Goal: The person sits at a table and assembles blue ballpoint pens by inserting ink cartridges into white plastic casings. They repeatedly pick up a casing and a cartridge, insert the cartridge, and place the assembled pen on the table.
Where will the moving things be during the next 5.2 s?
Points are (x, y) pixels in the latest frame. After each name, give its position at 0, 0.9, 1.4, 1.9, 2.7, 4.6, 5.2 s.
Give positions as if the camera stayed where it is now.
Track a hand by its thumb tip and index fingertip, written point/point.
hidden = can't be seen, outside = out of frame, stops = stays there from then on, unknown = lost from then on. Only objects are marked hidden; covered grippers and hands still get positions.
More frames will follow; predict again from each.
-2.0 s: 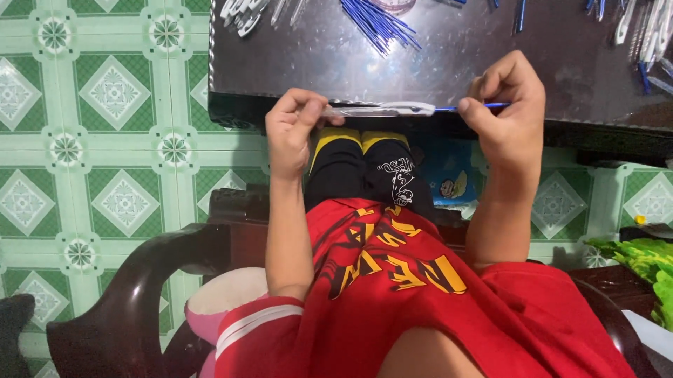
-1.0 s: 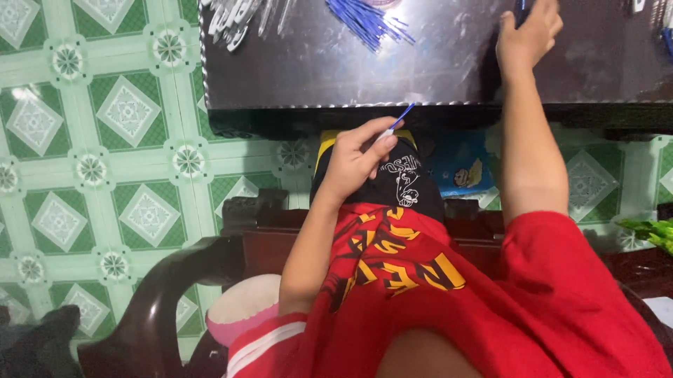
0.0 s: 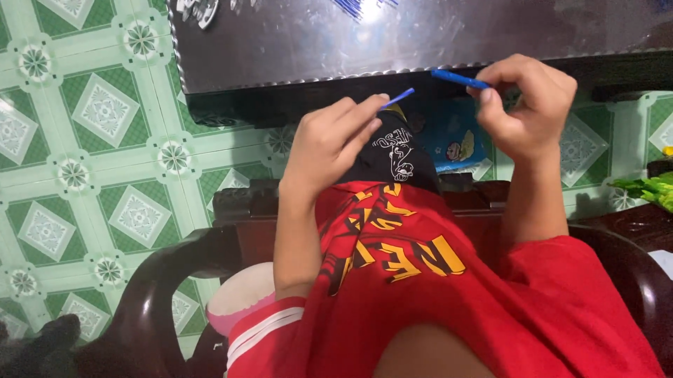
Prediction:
thin blue ink cartridge: (395, 100) (434, 132) (425, 134) (425, 135) hidden hidden hidden
blue pen plunger: (462, 80) (496, 121) (478, 122) (477, 124) (449, 125) hidden hidden
left hand: (376, 119)/(384, 97) (405, 141)/(419, 128) (397, 143)/(412, 130) (396, 143)/(411, 130) (401, 151)/(411, 138) (321, 67)/(322, 69) outside
right hand: (482, 82)/(482, 84) (526, 108)/(527, 109) (506, 112)/(505, 114) (509, 111)/(509, 112) (473, 116)/(460, 112) outside outside

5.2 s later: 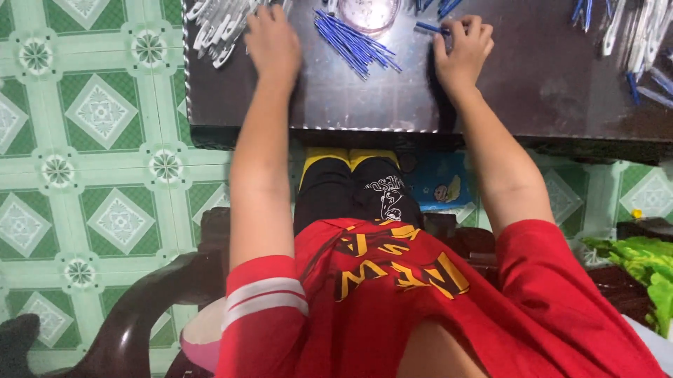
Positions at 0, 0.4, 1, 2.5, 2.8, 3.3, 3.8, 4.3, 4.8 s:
clear pen casing with white clip: hidden hidden (317, 127) (333, 142) (327, 145) (339, 176) (340, 179) (375, 194) (381, 192)
blue pen plunger: (432, 28) (451, 33) hidden hidden (394, 125) (400, 167) (400, 173) (411, 185) (406, 172)
left hand: (290, 27)/(278, 13) (281, 40)/(279, 39) (328, 160)/(333, 157) (323, 168)/(322, 163) (311, 168)/(308, 162) (309, 189)/(309, 185) (310, 188)/(313, 184) (372, 206)/(382, 183) (384, 192)/(391, 178)
right hand: (441, 29)/(447, 25) (458, 41)/(460, 36) (391, 52)/(387, 48) (380, 29)/(382, 31) (374, 126)/(376, 137) (377, 166)/(383, 174) (376, 168)/(384, 180) (379, 175)/(408, 188) (379, 153)/(400, 175)

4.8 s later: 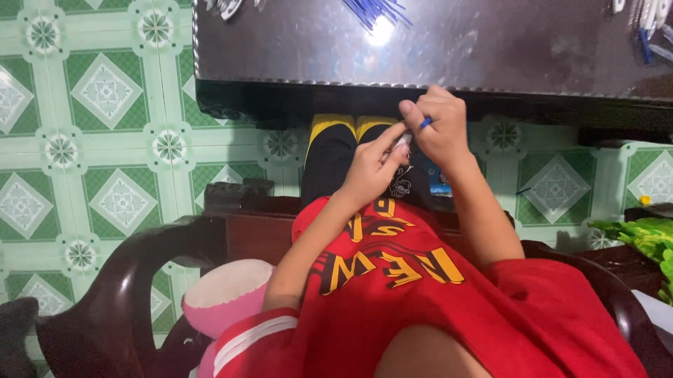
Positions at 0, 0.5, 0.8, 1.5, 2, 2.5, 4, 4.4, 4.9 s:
clear pen casing with white clip: (400, 145) (347, 163) (344, 160) (353, 152) (345, 146) (363, 150) (393, 130) (387, 123) hidden
blue pen plunger: (426, 123) (382, 30) (372, 32) (351, 37) (385, 51) (441, 89) (452, 105) (440, 97) (434, 75)
small metal spring: hidden (353, 113) (337, 106) (352, 100) (351, 101) (372, 100) (403, 114) hidden hidden
thin blue ink cartridge: hidden hidden hidden hidden (366, 54) (433, 48) (439, 68) (426, 68) (415, 75)
left hand: (403, 145)/(410, 129) (347, 131)/(350, 117) (337, 124)/(340, 113) (352, 118)/(354, 108) (343, 112)/(344, 98) (364, 120)/(365, 103) (399, 127)/(401, 116) (398, 122)/(396, 105) (386, 119)/(387, 102)
right hand: (399, 102)/(418, 129) (378, 24)/(378, 24) (366, 27)/(374, 26) (369, 39)/(364, 39) (367, 58)/(370, 59) (400, 71)/(399, 73) (406, 105)/(408, 99) (397, 106)/(402, 107) (428, 82)/(419, 83)

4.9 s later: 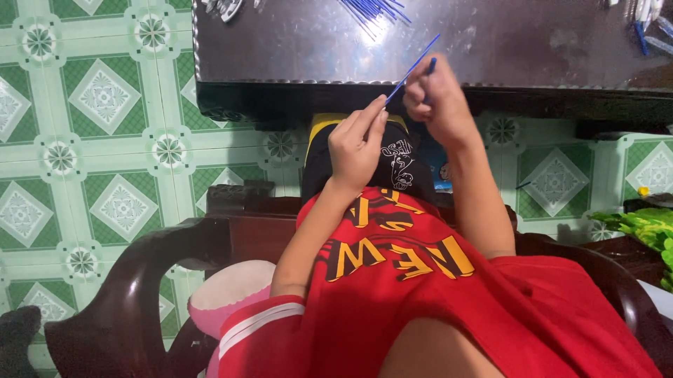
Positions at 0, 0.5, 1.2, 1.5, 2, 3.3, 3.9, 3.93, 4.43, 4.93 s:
clear pen casing with white clip: hidden hidden hidden hidden hidden (385, 130) (384, 128) (385, 129) (432, 99) (436, 116)
blue pen plunger: (430, 69) (458, 57) (474, 43) (474, 49) (476, 46) (459, 62) (408, 75) (407, 75) (469, 49) (498, 65)
thin blue ink cartridge: (411, 70) (413, 79) (419, 92) (415, 92) (416, 92) (412, 105) (382, 134) (383, 135) (431, 97) (429, 121)
left hand: (384, 114)/(384, 98) (381, 119)/(383, 105) (383, 126)/(387, 113) (381, 125)/(386, 113) (380, 122)/(385, 108) (388, 131)/(394, 117) (405, 85)/(393, 76) (405, 84)/(388, 77) (433, 112)/(427, 81) (414, 146)/(428, 126)
right hand: (425, 77)/(416, 79) (461, 62)/(447, 44) (488, 29)/(492, 21) (488, 35)/(488, 24) (489, 31)/(495, 20) (470, 52)/(478, 33) (415, 77)/(403, 61) (412, 79)/(402, 62) (463, 65)/(474, 33) (513, 63)/(514, 51)

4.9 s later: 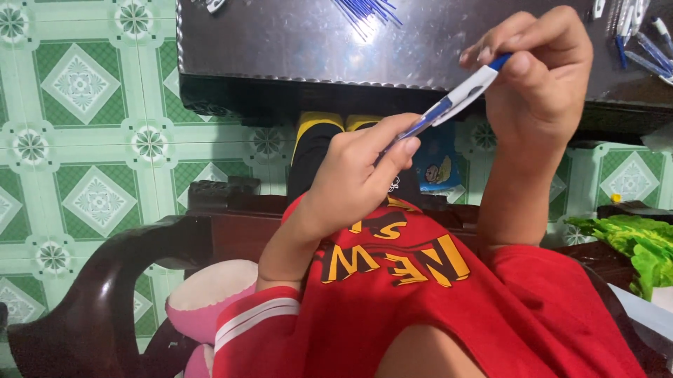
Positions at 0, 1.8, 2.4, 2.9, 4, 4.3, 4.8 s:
clear pen casing with white clip: hidden outside outside outside outside outside (320, 5)
left hand: (410, 144)/(425, 124) (352, 5)/outside outside/(340, 15) outside (259, 19)/(272, 16) (269, 20)/(281, 32) (290, 33)/(299, 49)
right hand: (514, 62)/(513, 50) outside outside outside unknown

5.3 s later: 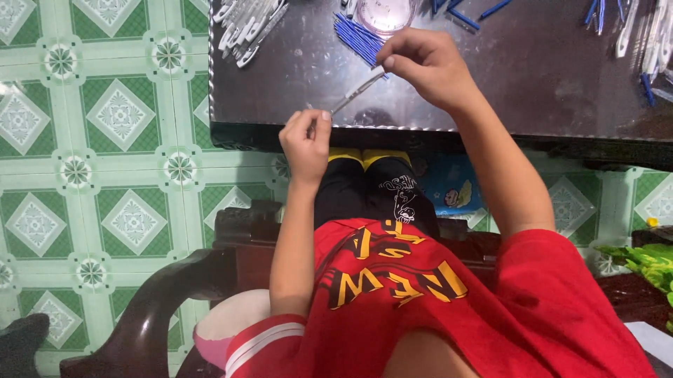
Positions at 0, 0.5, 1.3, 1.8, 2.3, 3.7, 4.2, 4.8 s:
clear pen casing with white clip: (354, 92) (355, 120) (365, 140) (378, 149) (368, 167) (345, 161) (358, 144) (372, 159)
thin blue ink cartridge: hidden hidden hidden hidden hidden hidden (396, 119) (369, 146)
left hand: (325, 112)/(328, 125) (329, 137)/(332, 151) (340, 152)/(341, 165) (365, 161)/(369, 160) (376, 163)/(384, 148) (348, 133)/(349, 113) (362, 131)/(371, 117) (380, 146)/(388, 141)
right hand: (384, 58)/(380, 61) (388, 92)/(382, 94) (395, 117)/(389, 114) (402, 128)/(396, 123) (383, 161)/(386, 162) (417, 67)/(415, 70) (445, 110)/(443, 122) (375, 185)/(392, 177)

